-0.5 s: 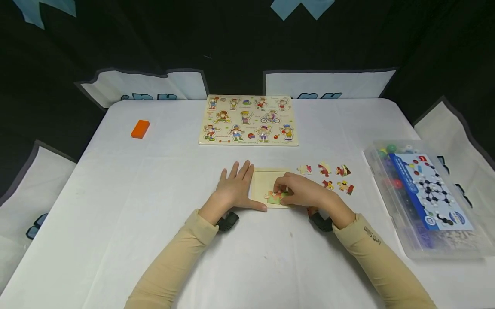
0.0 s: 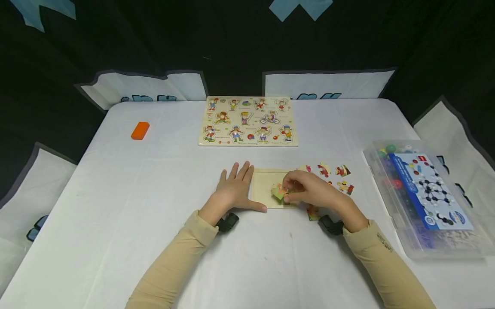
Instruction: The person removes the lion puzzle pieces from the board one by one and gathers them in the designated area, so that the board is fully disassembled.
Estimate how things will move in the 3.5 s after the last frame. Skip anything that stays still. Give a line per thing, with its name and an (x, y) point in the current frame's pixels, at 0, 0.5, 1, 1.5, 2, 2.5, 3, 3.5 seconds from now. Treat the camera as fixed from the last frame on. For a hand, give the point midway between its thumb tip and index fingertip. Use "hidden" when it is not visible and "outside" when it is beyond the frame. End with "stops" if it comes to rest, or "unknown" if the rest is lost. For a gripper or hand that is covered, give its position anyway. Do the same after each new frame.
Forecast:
light green and orange jigsaw piece: (278, 193) (303, 185) (327, 198) (335, 209) hidden hidden hidden (336, 210)
green and red corner jigsaw piece: (284, 198) (284, 198) (284, 198) (284, 198) (284, 198) (285, 197) (289, 197) (339, 198)
right hand: (278, 195) (302, 191) (326, 203) (330, 208) (285, 193) (280, 198) (288, 194) (331, 192)

